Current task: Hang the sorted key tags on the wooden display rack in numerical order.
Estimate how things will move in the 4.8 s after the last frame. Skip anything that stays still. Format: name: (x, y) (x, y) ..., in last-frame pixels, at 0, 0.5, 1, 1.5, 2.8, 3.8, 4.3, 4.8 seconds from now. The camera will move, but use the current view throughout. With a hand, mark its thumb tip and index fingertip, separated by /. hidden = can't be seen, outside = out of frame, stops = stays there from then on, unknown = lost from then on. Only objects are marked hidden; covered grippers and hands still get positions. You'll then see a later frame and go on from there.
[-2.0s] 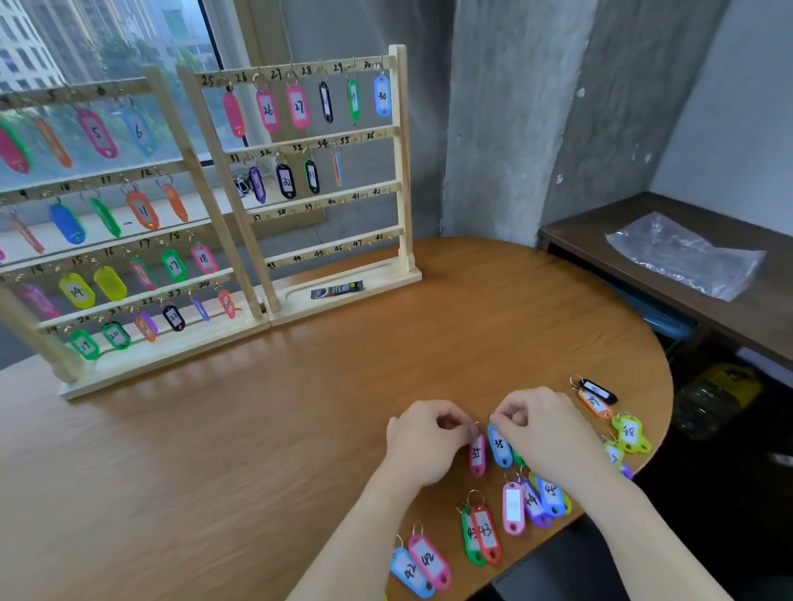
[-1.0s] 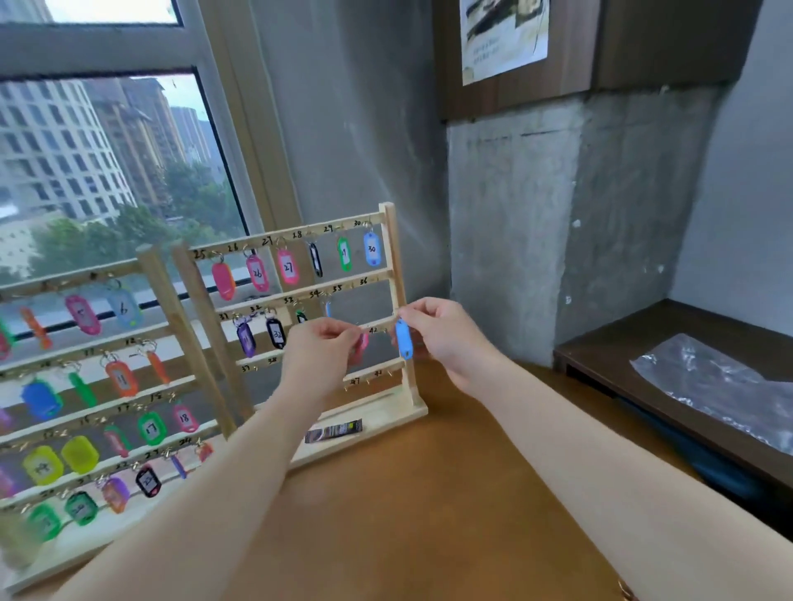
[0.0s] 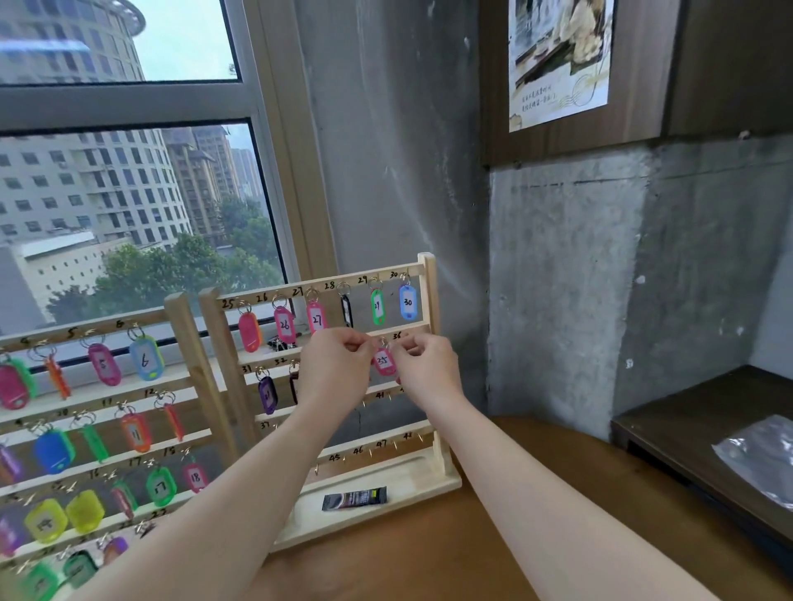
green key tag 36: outside outside outside outside outside (370, 403) (397, 362) (418, 351)
black key tag 36: outside outside outside outside outside (426, 359) (431, 352) (434, 360)
left hand: (371, 338)/(384, 346) (366, 341)/(383, 348) (387, 373)/(397, 384) outside outside (373, 376)/(377, 380) (393, 334)/(399, 339) (396, 327)/(408, 339)
right hand: (392, 339)/(390, 346) (393, 354)/(391, 367) (472, 426)/(476, 453) outside outside (431, 349)/(417, 361) (418, 344)/(409, 360) (415, 358)/(405, 354)

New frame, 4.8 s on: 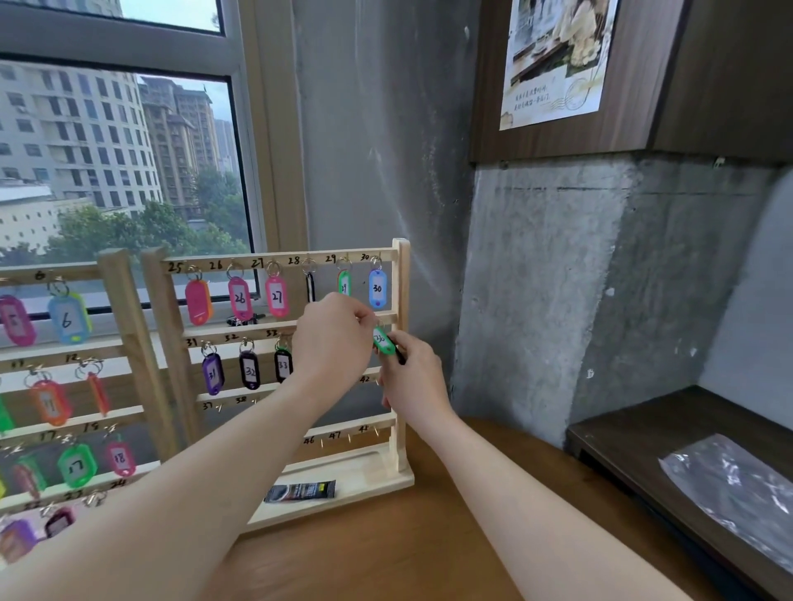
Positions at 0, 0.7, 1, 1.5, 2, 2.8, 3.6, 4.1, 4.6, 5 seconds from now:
red key tag 37: outside outside outside outside outside outside (204, 442) (220, 430) stops
pink key tag 37: outside outside outside outside outside outside (273, 423) (261, 415) (252, 427) (224, 424)
left hand: (362, 313)/(374, 327) (375, 450)/(379, 410) outside outside outside outside (200, 404)/(205, 410) (201, 418)/(206, 421) (182, 482)/(188, 488) (252, 582)/(252, 592)
right hand: (379, 348)/(368, 342) (460, 469)/(458, 503) outside outside outside outside (244, 418)/(243, 439) (234, 413)/(224, 435) (229, 424)/(229, 454) (264, 488)/(286, 524)

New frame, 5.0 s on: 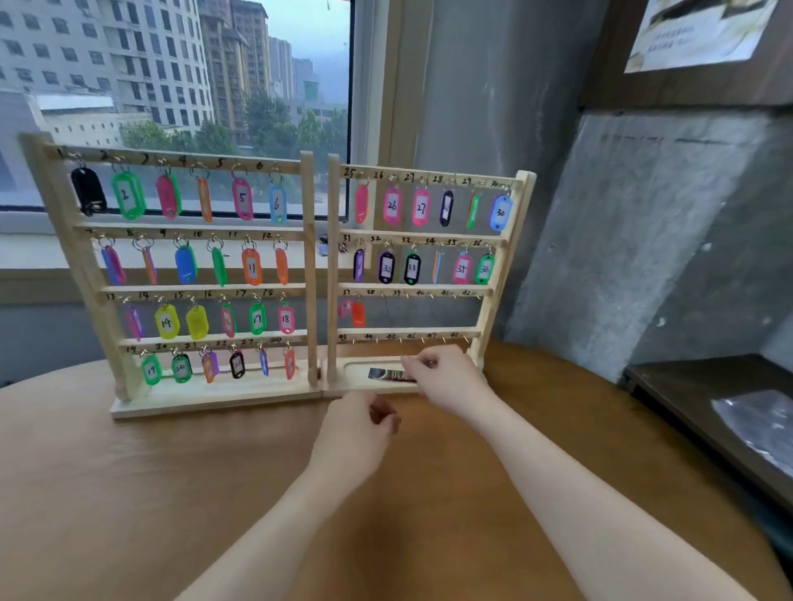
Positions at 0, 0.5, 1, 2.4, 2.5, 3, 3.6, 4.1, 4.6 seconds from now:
blue key tag 38: outside outside outside (437, 367) (425, 345) (402, 311) (389, 306) (382, 316) (382, 316)
orange key tag 38: hidden outside outside (372, 387) (380, 376) (383, 308) (379, 324) (381, 315) (381, 315)
left hand: (394, 417)/(397, 421) outside outside (373, 371)/(374, 384) (368, 345)/(372, 357) (377, 285)/(387, 294) (369, 301)/(378, 317) (372, 359)/(381, 370) (562, 527)/(572, 548)
right hand: (405, 356)/(417, 385) outside outside (440, 350)/(429, 373) (427, 328)/(415, 349) (405, 299)/(399, 326) (391, 300)/(383, 324) (411, 366)/(406, 384) (675, 550)/(679, 600)

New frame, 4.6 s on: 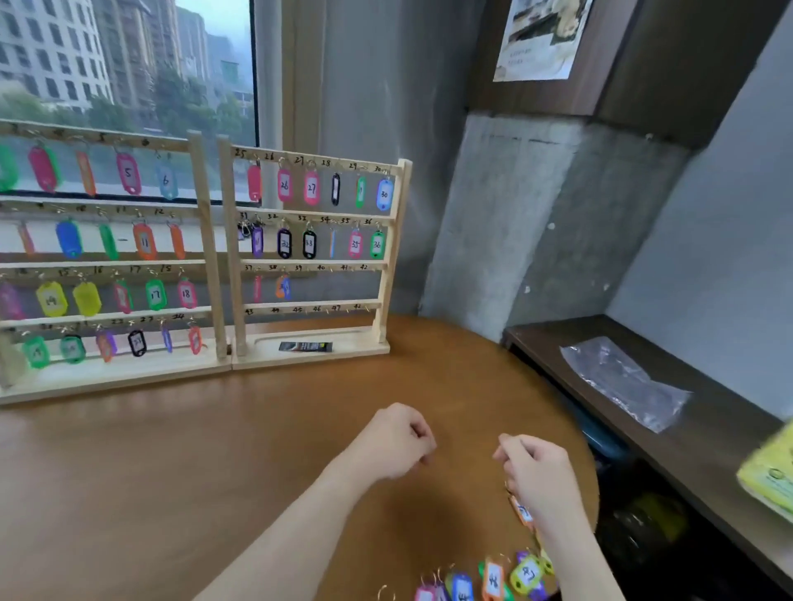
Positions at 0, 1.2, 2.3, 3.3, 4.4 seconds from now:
orange key tag 39: (522, 512) (540, 511) (337, 345) (311, 280) hidden
black key tag 39: hidden (543, 491) (385, 351) (328, 302) (311, 290)
left hand: (427, 442)/(432, 454) (526, 490)/(527, 481) (331, 331)/(336, 341) (303, 261)/(308, 284) (228, 334)/(222, 352)
right hand: (504, 445)/(499, 474) (535, 491)/(554, 516) (385, 336)/(379, 356) (330, 286)/(322, 306) (315, 319)/(311, 344)

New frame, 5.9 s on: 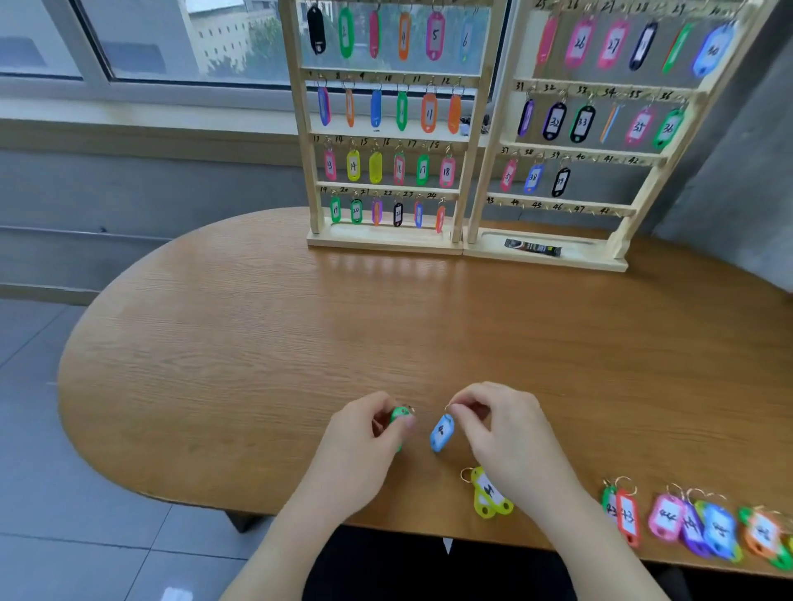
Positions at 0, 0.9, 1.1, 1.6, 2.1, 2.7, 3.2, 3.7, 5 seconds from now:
green key tag 40: (400, 415) (539, 290) (557, 241) (571, 181) (575, 179) (573, 181) (571, 183) (571, 183) hidden
light blue key tag 40: (441, 432) (581, 295) (614, 252) (599, 176) (583, 190) (600, 187) (582, 188) stops
yellow key tag 41: (494, 492) hidden hidden hidden hidden hidden hidden hidden (543, 441)
left hand: (410, 415)/(396, 439) (563, 256)/(569, 272) (581, 209)/(584, 225) (591, 151)/(593, 166) (594, 145)/(595, 168) (589, 156)/(586, 181) (531, 236)/(545, 237) (481, 315)/(494, 319) (497, 467)/(490, 459)
right hand: (453, 405)/(449, 419) (610, 264)/(599, 269) (633, 215)/(622, 221) (626, 152)/(621, 154) (611, 164)/(603, 171) (627, 161)/(620, 157) (608, 163)/(607, 160) (598, 248)/(596, 244) (530, 439)/(531, 459)

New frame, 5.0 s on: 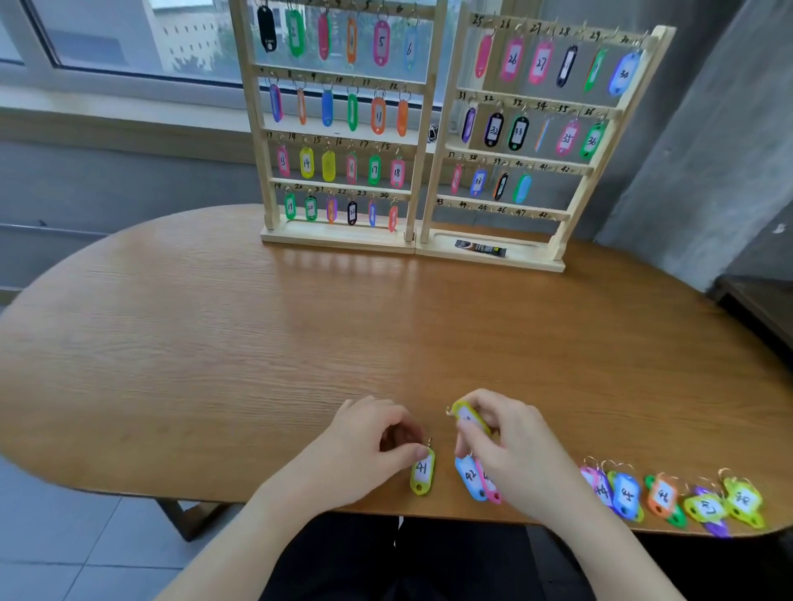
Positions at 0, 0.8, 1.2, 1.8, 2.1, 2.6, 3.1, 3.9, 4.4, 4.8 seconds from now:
yellow key tag 41: (423, 471) (459, 336) (537, 208) (536, 201) (536, 207) (537, 189) (537, 189) hidden hidden hidden
yellow key tag 41: (471, 419) (551, 309) (593, 210) (571, 193) (559, 190) (554, 193) (546, 189) stops
light blue key tag 42: (471, 477) (471, 477) (471, 477) (471, 477) (471, 477) (471, 477) (471, 477) (471, 477) (452, 487) (458, 464)
pink key tag 42: (488, 483) hidden hidden hidden hidden hidden hidden (493, 475) (491, 453) (484, 436)
left hand: (430, 446)/(425, 439) (470, 298)/(470, 310) (553, 160)/(556, 173) (552, 159)/(548, 175) (544, 172)/(542, 186) (526, 193)/(526, 207) (486, 263)/(487, 274) (472, 419)/(472, 424) (473, 484)/(458, 456) (465, 446)/(452, 446)
right hand: (459, 416)/(458, 435) (552, 284)/(541, 308) (599, 184)/(583, 204) (582, 171)/(566, 190) (567, 169)/(553, 187) (562, 177)/(551, 194) (563, 242)/(562, 266) (465, 451)/(496, 464) (474, 421)/(488, 439) (467, 423)/(485, 442)

